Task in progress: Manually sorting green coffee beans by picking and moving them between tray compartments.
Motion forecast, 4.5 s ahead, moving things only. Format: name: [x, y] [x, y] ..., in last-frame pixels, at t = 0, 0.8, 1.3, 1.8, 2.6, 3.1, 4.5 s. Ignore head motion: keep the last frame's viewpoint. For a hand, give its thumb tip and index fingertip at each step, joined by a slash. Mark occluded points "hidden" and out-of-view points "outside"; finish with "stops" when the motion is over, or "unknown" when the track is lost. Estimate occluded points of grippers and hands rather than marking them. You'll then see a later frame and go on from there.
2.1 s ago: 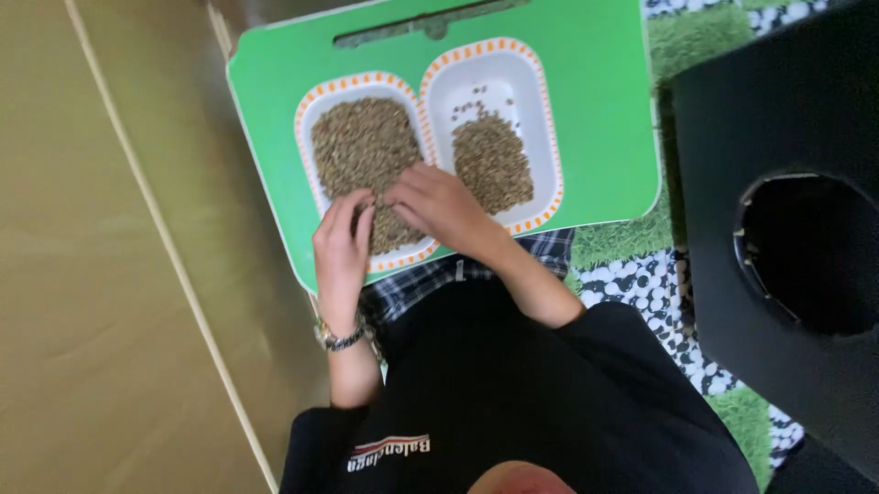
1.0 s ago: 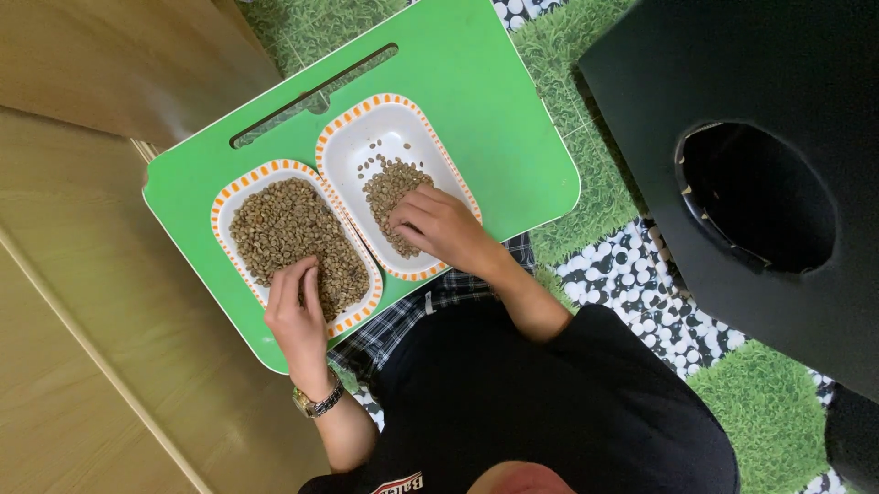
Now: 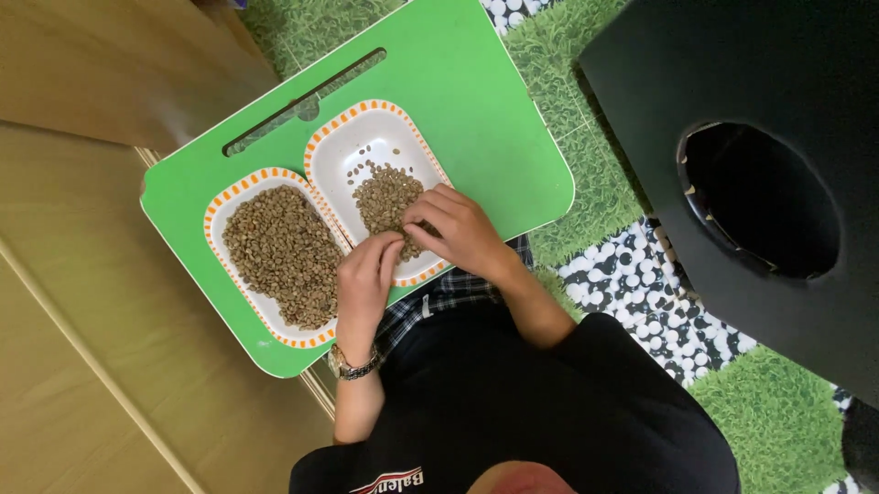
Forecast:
left hand: [398, 241]/[400, 238] [409, 236]/[410, 233] [273, 306]/[265, 299] [278, 296]/[260, 280] [268, 301]/[261, 290] [267, 300]/[260, 292] [318, 273]/[312, 270]
right hand: [407, 225]/[407, 224] [417, 214]/[413, 210] [325, 276]/[315, 266] [294, 280]/[272, 270] [295, 282]/[277, 275] [287, 283]/[279, 279] [396, 227]/[392, 222]

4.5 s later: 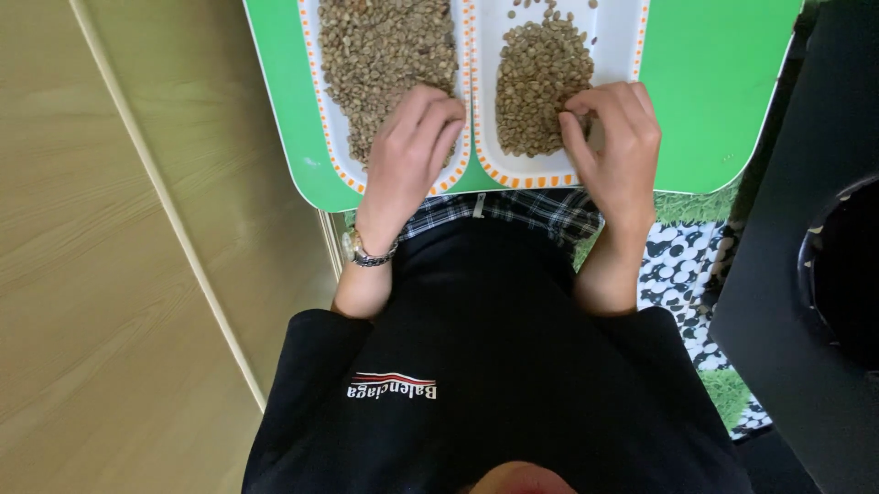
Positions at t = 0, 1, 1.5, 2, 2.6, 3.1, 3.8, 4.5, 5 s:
left hand: [463, 122]/[460, 114] [461, 123]/[460, 107] [400, 76]/[395, 61] [397, 73]/[396, 67] [448, 101]/[444, 99] [535, 134]/[542, 133] [381, 71]/[373, 50] [392, 75]/[390, 59] [481, 159]/[485, 157]
right hand: [568, 117]/[571, 108] [564, 127]/[570, 120] [550, 127]/[554, 120] [550, 125]/[554, 115] [554, 124]/[556, 113] [567, 116]/[574, 112] [551, 126]/[555, 116] [555, 128]/[559, 116] [492, 151]/[496, 144]

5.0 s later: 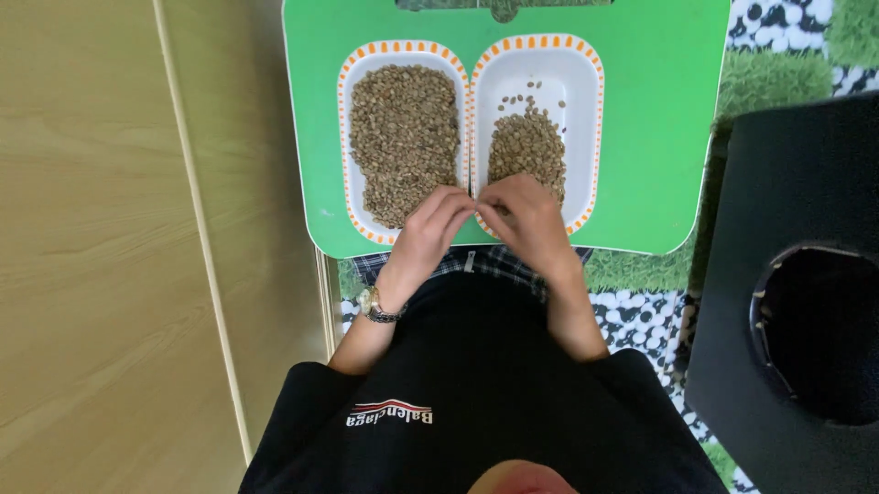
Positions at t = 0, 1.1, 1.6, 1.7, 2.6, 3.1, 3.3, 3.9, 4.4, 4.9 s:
left hand: [472, 207]/[476, 206] [461, 204]/[464, 204] [480, 212]/[475, 211] [477, 210]/[475, 209] [406, 171]/[389, 158] [406, 170]/[397, 160] [408, 175]/[400, 160] [398, 165]/[393, 154] [402, 168]/[395, 152] [400, 168]/[398, 160]
right hand: [480, 202]/[484, 196] [536, 184]/[540, 176] [474, 209]/[478, 204] [478, 206]/[481, 202] [516, 178]/[518, 167] [495, 185]/[497, 173] [489, 184]/[490, 175] [463, 179]/[462, 161] [418, 172]/[424, 159] [417, 170]/[425, 167]

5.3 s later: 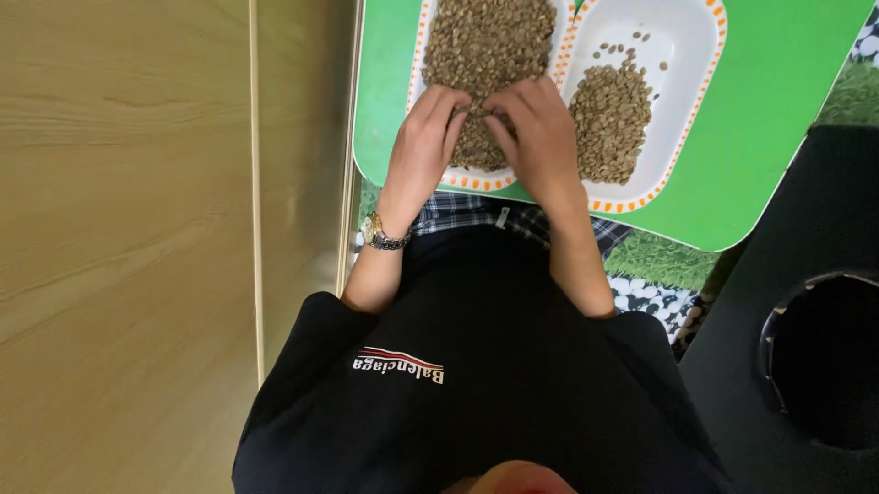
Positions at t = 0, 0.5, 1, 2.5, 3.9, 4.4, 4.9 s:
left hand: [464, 117]/[467, 104] [478, 116]/[477, 104] [496, 125]/[498, 116] [466, 122]/[474, 112] [497, 138]/[495, 130] [467, 130]/[470, 109] [478, 130]/[482, 107]
right hand: [487, 120]/[489, 106] [497, 127]/[498, 110] [502, 119]/[512, 120] [594, 159]/[600, 160] [578, 158]/[591, 150] [520, 140]/[522, 117] [506, 129]/[505, 110]

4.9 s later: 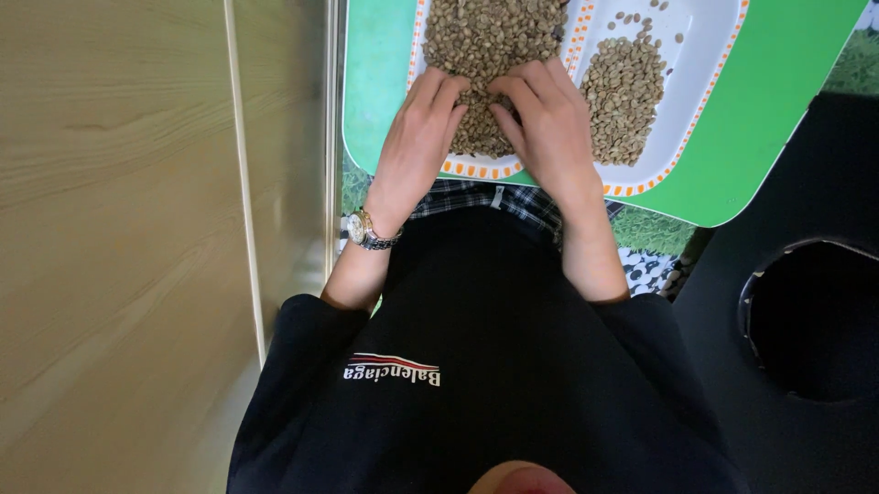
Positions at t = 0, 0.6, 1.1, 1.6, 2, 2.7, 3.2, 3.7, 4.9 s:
green lap table: [591, 41] [591, 41] [591, 41] [591, 41] [591, 41] [591, 41] [591, 41] [591, 41] [628, 84]
white orange-rimmed tray partly filled with coffee beans: [646, 71] [646, 71] [646, 71] [646, 71] [646, 71] [646, 71] [646, 71] [646, 71] [657, 93]
left hand: [462, 111]/[466, 84] [463, 112]/[471, 87] [465, 111]/[469, 90] [463, 112]/[466, 94] [459, 107]/[466, 86] [506, 111]/[501, 110] [613, 161]/[613, 152] [642, 169]/[647, 158] [391, 101]/[381, 103]
right hand: [493, 109]/[493, 88] [494, 101]/[491, 88] [493, 99]/[488, 84] [493, 97]/[492, 91] [532, 114]/[539, 100] [631, 127]/[638, 126] [618, 153]/[624, 149] [641, 164]/[651, 154] [803, 176]/[813, 172]

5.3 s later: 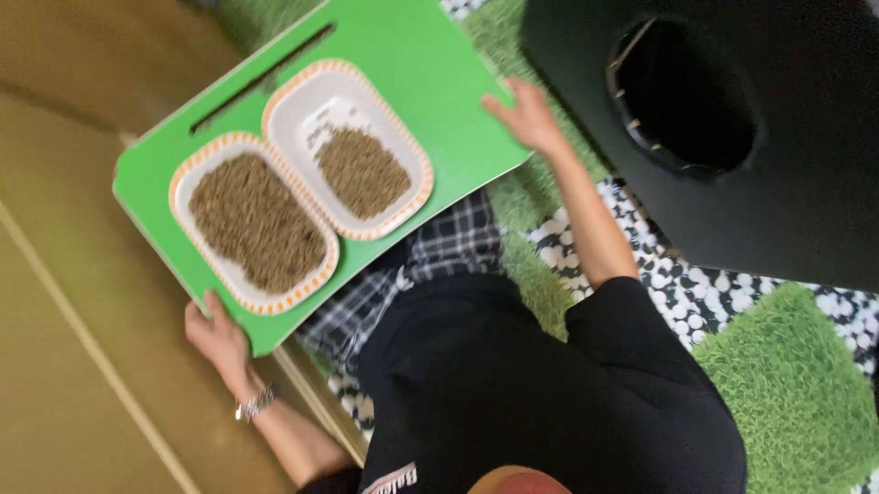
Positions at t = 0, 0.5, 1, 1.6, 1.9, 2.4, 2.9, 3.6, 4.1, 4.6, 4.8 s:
green lap table: [323, 162] [323, 171] [321, 162] [316, 156] [314, 152] [312, 151] [314, 149] [314, 149] [311, 148] [257, 164] [257, 164]
white orange-rimmed tray full of coffee beans: [254, 222] [255, 227] [256, 224] [257, 221] [253, 219] [254, 219] [257, 216] [259, 217] [259, 219] [221, 223] [221, 223]
white orange-rimmed tray partly filled with coffee beans: [349, 148] [351, 154] [350, 152] [344, 151] [343, 146] [344, 147] [346, 145] [349, 144] [346, 142] [302, 152] [302, 152]
left hand: [211, 295]/[216, 299] [215, 302]/[213, 300] [213, 295]/[214, 293] [212, 288]/[213, 286] [209, 284]/[210, 285] [206, 285]/[206, 286] [207, 282]/[203, 282] [206, 281]/[208, 281] [200, 285]/[206, 282] [156, 278]/[135, 263] [173, 239]/[154, 227]
right hand: [486, 101]/[497, 100] [493, 107]/[500, 101] [492, 108]/[500, 101] [481, 101]/[488, 93] [479, 96]/[485, 93] [482, 90]/[487, 92] [472, 89]/[495, 78] [472, 89]/[493, 82] [467, 85]/[489, 75] [264, 180]/[244, 159] [211, 203]/[184, 187]

